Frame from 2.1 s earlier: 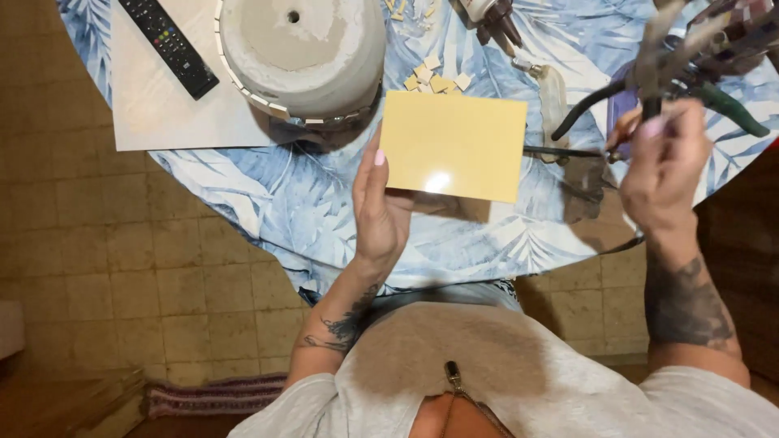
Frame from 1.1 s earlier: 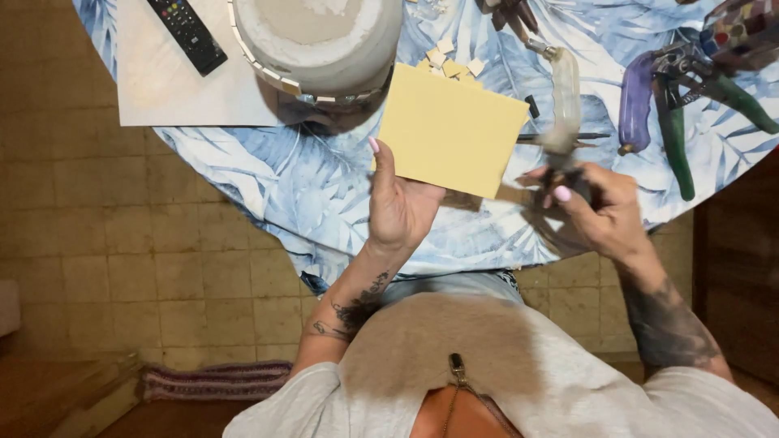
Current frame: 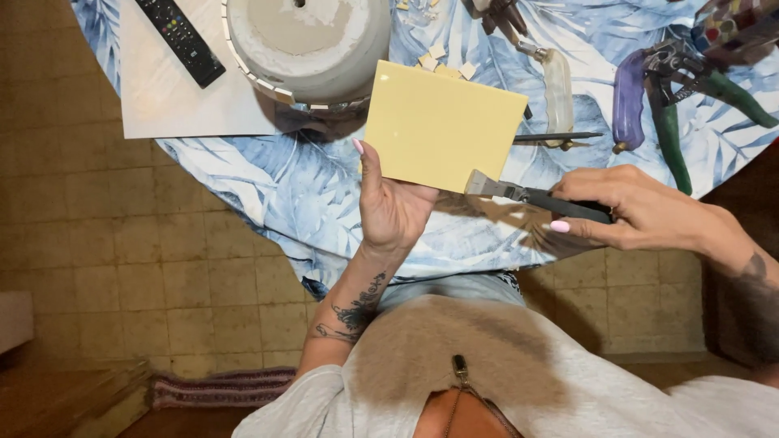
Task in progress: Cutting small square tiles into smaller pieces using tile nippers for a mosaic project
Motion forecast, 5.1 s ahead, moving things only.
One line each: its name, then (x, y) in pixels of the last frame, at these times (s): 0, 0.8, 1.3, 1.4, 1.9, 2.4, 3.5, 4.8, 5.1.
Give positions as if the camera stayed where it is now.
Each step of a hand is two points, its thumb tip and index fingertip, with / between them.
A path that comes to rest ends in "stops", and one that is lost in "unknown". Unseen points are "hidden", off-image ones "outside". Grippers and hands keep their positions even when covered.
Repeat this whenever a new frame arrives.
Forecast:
large yellow tile: (443, 127) (440, 130) (442, 131) (441, 131) (437, 132) (437, 131) (456, 136) (455, 133) (453, 131)
left hand: (357, 144)/(397, 99) (358, 142)/(397, 102) (358, 142)/(399, 102) (357, 143)/(396, 103) (353, 144)/(394, 104) (357, 143)/(396, 104) (412, 158)/(423, 137) stops
right hand: (559, 228)/(563, 216) (555, 222)/(571, 216) (557, 224)/(571, 218) (556, 224)/(568, 218) (553, 225)/(567, 219) (551, 222)/(563, 218) (572, 225)/(580, 230) (569, 220)/(559, 216) (559, 217)/(560, 209)

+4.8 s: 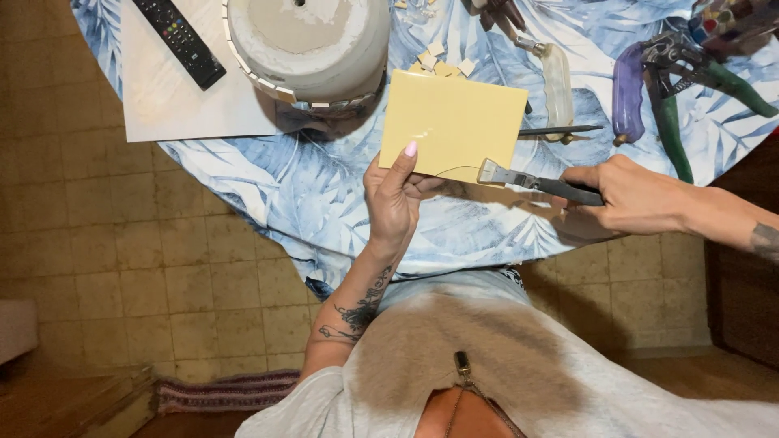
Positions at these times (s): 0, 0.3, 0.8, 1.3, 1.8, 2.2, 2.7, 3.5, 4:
large yellow tile: (453, 128) (450, 125) (449, 129) (447, 130) (435, 142) (445, 135) (437, 141) (431, 150) (431, 150)
black-handled pliers: (545, 185) (540, 185) (549, 191) (554, 186) (560, 186) (569, 180) (564, 207) (544, 193) (543, 193)
narrow yellow tile strip: hidden hidden (477, 186) (486, 184) (504, 158) stops
left hand: (413, 149)/(421, 132) (408, 147)/(418, 130) (414, 155)/(409, 125) (420, 163)/(392, 119) (386, 154)/(377, 130) (432, 179)/(413, 142) (453, 184)/(421, 140) (457, 191)/(426, 147) (461, 190)/(435, 148)
right hand: (568, 212)/(559, 209) (558, 209)/(559, 201) (582, 208)/(546, 193) (580, 208)/(572, 202) (570, 204)/(595, 224) (584, 225)/(598, 199) (583, 241)/(557, 227) (561, 222)/(573, 237) (557, 220)/(579, 236)

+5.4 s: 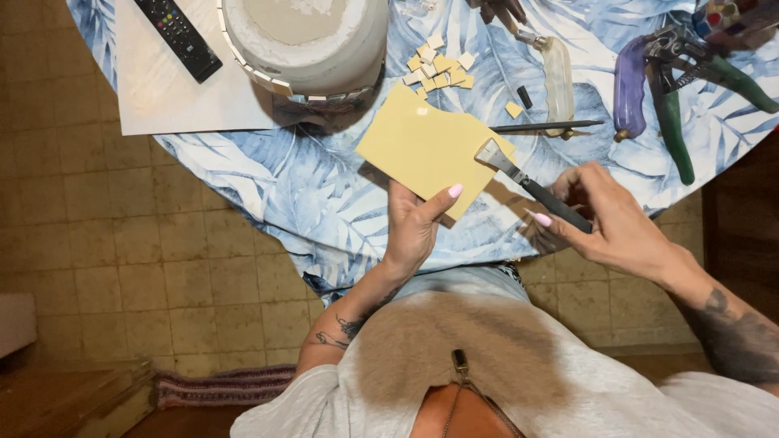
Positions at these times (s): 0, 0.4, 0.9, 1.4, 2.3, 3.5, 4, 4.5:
large yellow tile: (428, 148) (419, 169) (420, 171) (415, 171) (416, 180) (440, 162) (508, 73) outside
black-handled pliers: (536, 191) (528, 195) (527, 197) (523, 196) (515, 220) (602, 78) (641, 60) (622, 14)
left hand: (455, 188)/(428, 150) (411, 180)/(407, 109) (394, 166)/(416, 125) (391, 164)/(412, 127) (374, 149)/(420, 130) (439, 174)/(445, 147) unknown
right hand: (542, 217)/(558, 200) (540, 223)/(551, 234) (535, 223)/(551, 236) (530, 218)/(543, 231) (529, 241)/(510, 262) (587, 116)/(601, 95) (615, 97)/(607, 91) (596, 41)/(605, 51)

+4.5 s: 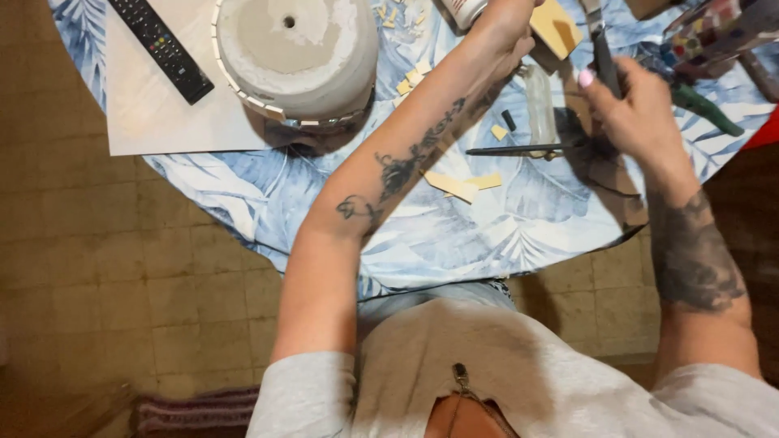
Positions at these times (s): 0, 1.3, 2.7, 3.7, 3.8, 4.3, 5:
black-handled pliers: (602, 55) (568, 40) stops
green-handled tile nippers: (676, 90) (676, 90) (676, 90) (679, 99) (704, 85) (765, 86) (569, 150)
thin black stick: (525, 148) (524, 152) (621, 97) stops
pointed yellow tile strip: (450, 186) (450, 186) (467, 196) (462, 186) (457, 184) (472, 172) (458, 157)
left hand: outside (442, 199)/(446, 174) (456, 196)/(457, 185) (474, 189)/(473, 198) (470, 186)/(465, 197) (491, 172)/(484, 188) (471, 161)/(471, 170)
right hand: (579, 77)/(587, 86) (529, 135)/(531, 108) (551, 99)/(570, 79) (672, 106)/(664, 129) (696, 104)/(694, 119) (745, 106)/(756, 111) (607, 168)/(584, 153)

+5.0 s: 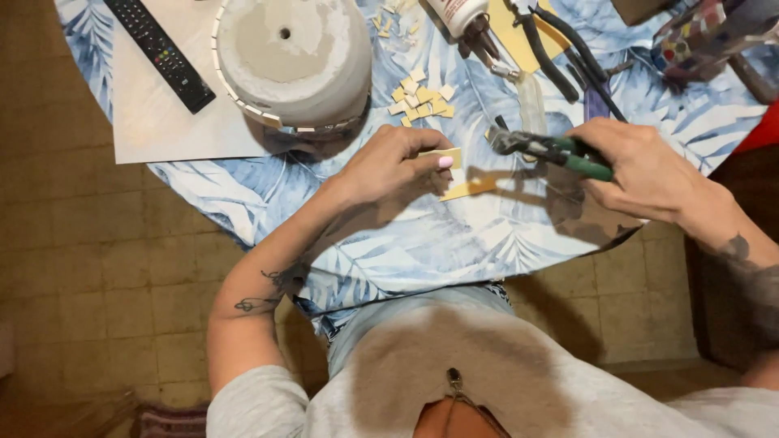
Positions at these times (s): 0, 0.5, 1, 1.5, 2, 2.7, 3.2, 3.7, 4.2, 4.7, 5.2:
green-handled tile nippers: (550, 148) (517, 156) (506, 157) (504, 157) (505, 154) (537, 151) (562, 153) (552, 161) (544, 165) (542, 165) (536, 165)
pointed yellow tile strip: (442, 157) (440, 161) (434, 160) (435, 159) (431, 159) hidden hidden (403, 170) stops
left hand: (452, 159)/(454, 169) (450, 161)/(448, 173) (444, 162)/(435, 178) (444, 159)/(436, 174) (443, 155)/(434, 177) (452, 138)/(448, 127) (465, 146)/(462, 144) (471, 183)/(467, 182) (463, 171)/(470, 173) (462, 184)/(461, 187) (472, 174)/(466, 174)
right hand: (590, 166)/(567, 152) (560, 170)/(534, 133) (539, 166)/(533, 150) (533, 168)/(546, 159) (542, 165)/(544, 150) (547, 169)/(542, 170) (544, 180)/(532, 194) (529, 184)/(523, 202) (528, 193)/(520, 204) (528, 191)/(518, 198) (522, 195)/(525, 209)

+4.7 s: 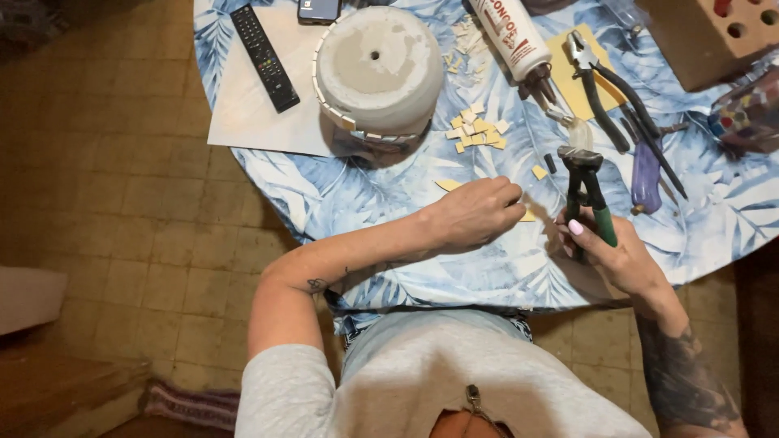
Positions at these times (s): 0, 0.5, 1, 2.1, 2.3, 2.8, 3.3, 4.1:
green-handled tile nippers: (587, 198) (579, 200) (592, 190) (558, 191) (554, 173) (538, 174) (537, 161) (529, 162)
pointed yellow tile strip: (449, 185) (449, 185) (449, 185) (467, 185) (467, 179) (461, 171) (462, 157) (465, 162)
left hand: (506, 208)/(504, 211) (516, 202)/(511, 202) (496, 77)/(509, 58) (471, 182)/(473, 178) (471, 175)/(475, 172) (469, 169)/(470, 164) (453, 156)/(460, 160) (460, 159)/(470, 166)
right hand: (570, 223)/(559, 230) (564, 226)/(565, 242) (572, 222)/(560, 227) (575, 208)/(565, 184) (577, 197)/(576, 162) (568, 188)/(568, 185) (568, 178)/(579, 176) (561, 178)/(550, 156)

